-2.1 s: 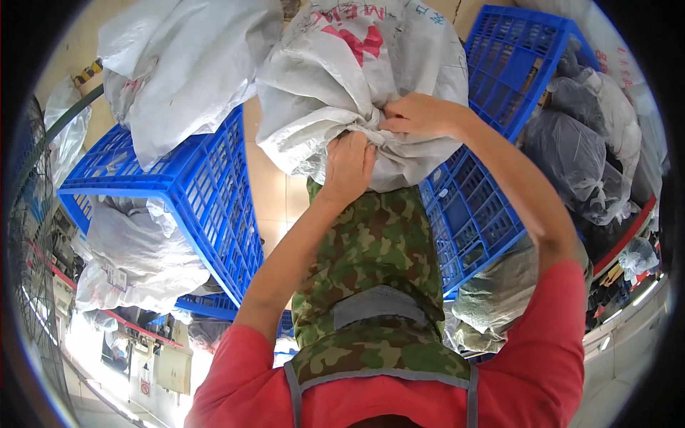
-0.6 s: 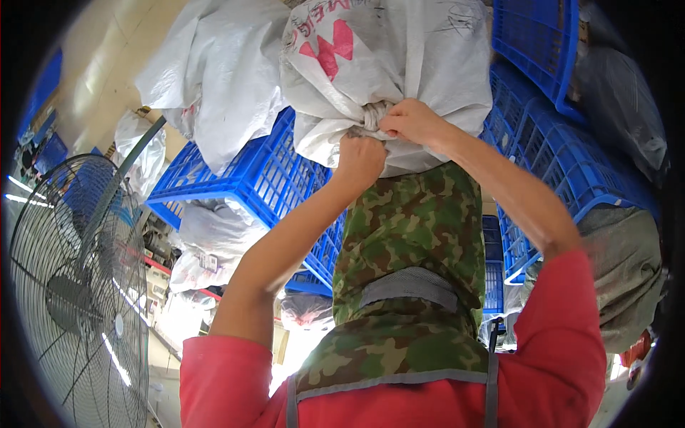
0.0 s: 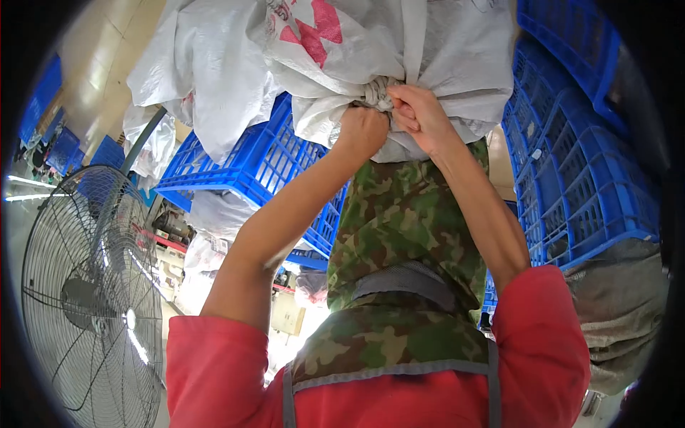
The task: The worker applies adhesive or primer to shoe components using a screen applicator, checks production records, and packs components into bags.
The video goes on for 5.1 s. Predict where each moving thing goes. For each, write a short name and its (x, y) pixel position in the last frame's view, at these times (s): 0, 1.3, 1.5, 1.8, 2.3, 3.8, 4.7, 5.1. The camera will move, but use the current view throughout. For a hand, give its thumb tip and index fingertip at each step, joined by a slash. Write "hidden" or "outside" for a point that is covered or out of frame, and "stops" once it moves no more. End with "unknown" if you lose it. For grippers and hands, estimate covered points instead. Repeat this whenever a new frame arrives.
white woven sack with pink butterfly logo: (383, 66) (238, 242) (239, 346) (292, 395) (290, 374) (292, 344) (345, 368) (345, 368)
wicker stool: hidden hidden hidden (449, 246) (449, 246) (449, 246) (435, 276) (438, 276)
left hand: (377, 128)/(374, 134) (285, 145)/(290, 141) (271, 223)/(279, 215) (265, 337)/(265, 335) (322, 384)/(319, 385) (341, 308)/(339, 301) (425, 295)/(423, 289) (448, 266)/(449, 257)
right hand: (392, 89)/(402, 106) outside unknown

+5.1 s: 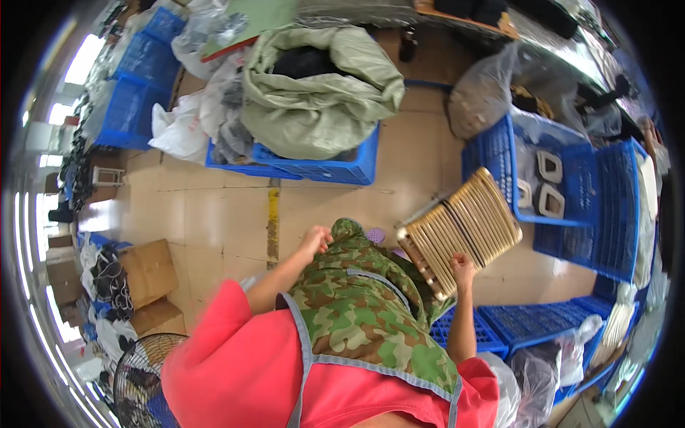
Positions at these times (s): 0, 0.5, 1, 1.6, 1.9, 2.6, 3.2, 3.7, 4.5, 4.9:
small clear plastic bag of dark parts: (223, 29) (223, 29) (223, 29) (223, 29) (223, 29) (202, 58) (222, 117) (213, 115) hidden hidden
left hand: (324, 231)/(330, 231) (286, 182)/(292, 178) (272, 155)/(276, 148) (238, 104)/(241, 98) (230, 61)/(221, 56) (188, 66)/(186, 63) (219, 139)/(218, 134) (211, 128)/(205, 124) (334, 40)/(339, 33) (371, 6)/(375, 4)
right hand: (453, 258)/(454, 255) (406, 167)/(407, 163) (436, 189)/(432, 190) (384, 22)/(384, 22) outside outside (342, 3)/outside (333, 8)/(330, 2) (420, 58)/(417, 59) (524, 43)/(521, 43)

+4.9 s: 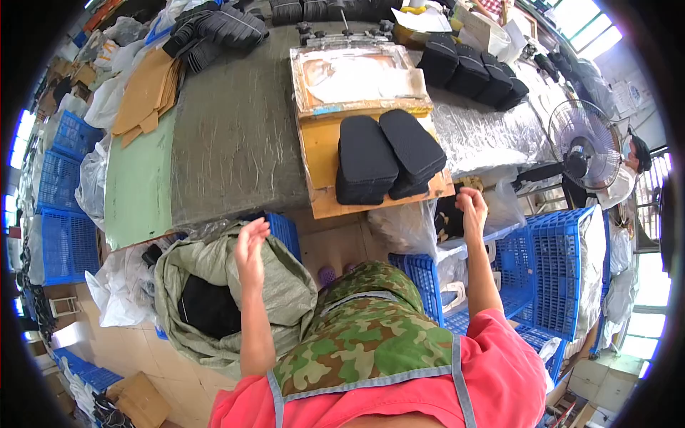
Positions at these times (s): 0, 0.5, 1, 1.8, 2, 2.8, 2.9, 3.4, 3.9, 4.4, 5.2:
double stack of black insoles: (389, 154) (379, 157) (378, 164) stops
wooden-handled squeegee: (412, 83) (412, 83) (412, 83) (360, 73) (350, 43) (355, 73) (348, 56) (328, 81) (325, 53) (386, 54) (367, 64)
left hand: (258, 235)/(261, 222) (341, 162)/(326, 146) (307, 138)/(288, 116) (312, 129)/(290, 113) stops
right hand: (463, 195)/(459, 192) (417, 157)/(416, 153) (420, 92)/(432, 90) (376, 73)/(371, 66) (361, 49)/(356, 44) (364, 69)/(354, 70) (361, 55)/(353, 55) (337, 75)/(328, 75) (331, 52)/(321, 50) (400, 56)/(393, 53) (373, 71)/(382, 65)

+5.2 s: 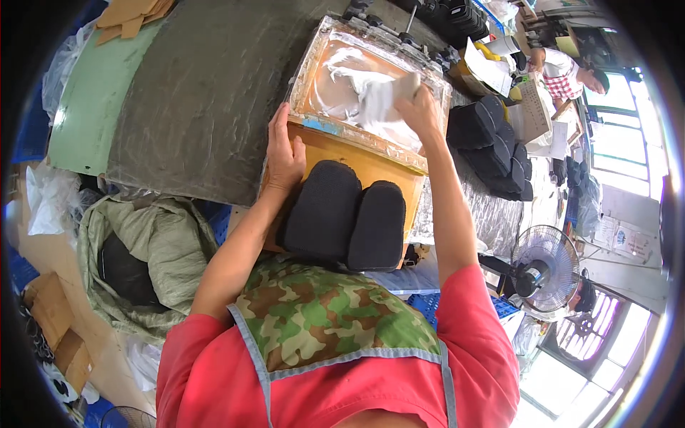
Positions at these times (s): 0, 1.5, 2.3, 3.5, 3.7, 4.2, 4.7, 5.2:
wooden-handled squeegee: (398, 92) (361, 45) (413, 83) (390, 93) (415, 89) (354, 94) (413, 68) (358, 85)
right hand: (399, 100)/(413, 96) (374, 54)/(375, 41) (436, 85)/(425, 76) (392, 106)/(405, 104) (424, 97)/(422, 87) (369, 104)/(361, 90) (420, 83)/(422, 75) (377, 82)/(369, 76)

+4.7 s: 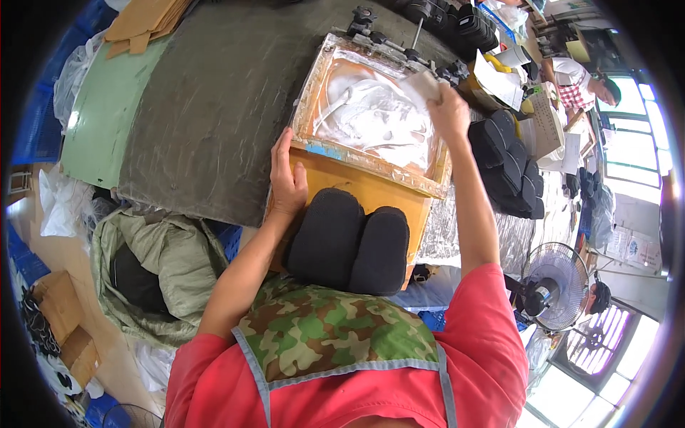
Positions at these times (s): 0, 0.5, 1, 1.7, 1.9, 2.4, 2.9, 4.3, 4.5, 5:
wooden-handled squeegee: (422, 87) (364, 107) (375, 89) (403, 89) (421, 113) (409, 118) (438, 136) (431, 110) (442, 108) (386, 71)
right hand: (428, 102)/(430, 94) (384, 103)/(376, 98) (399, 96)/(387, 86) (417, 86)/(406, 80) (434, 119)/(428, 105) (414, 126)/(427, 122) (438, 144)/(451, 138) (430, 113)/(442, 110) (441, 117)/(452, 115) (398, 86)/(401, 75)

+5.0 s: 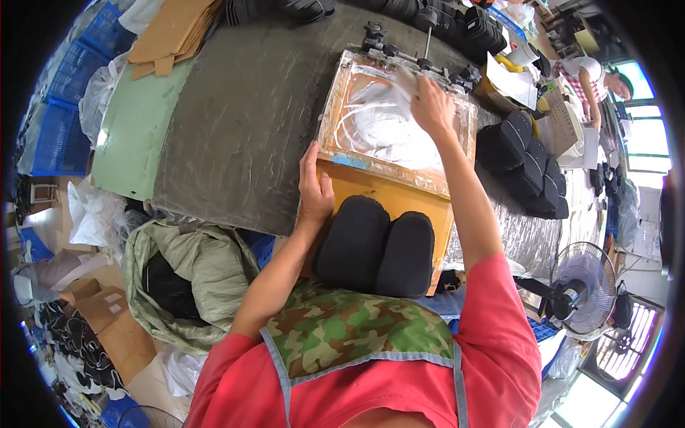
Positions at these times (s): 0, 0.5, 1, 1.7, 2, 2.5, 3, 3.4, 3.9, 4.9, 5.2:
wooden-handled squeegee: (406, 82) (390, 81) (410, 136) (423, 129) (412, 87) (446, 107) (433, 104) (433, 119) (438, 134) (441, 129) (421, 145)
right hand: (418, 96)/(420, 85) (405, 82)/(394, 78) (428, 120)/(418, 123) (442, 119)/(431, 112) (430, 97)/(421, 90) (455, 120)/(454, 108) (443, 116)/(446, 108) (447, 132)/(452, 123) (437, 146)/(451, 128) (449, 135)/(447, 119) (438, 147)/(428, 136)

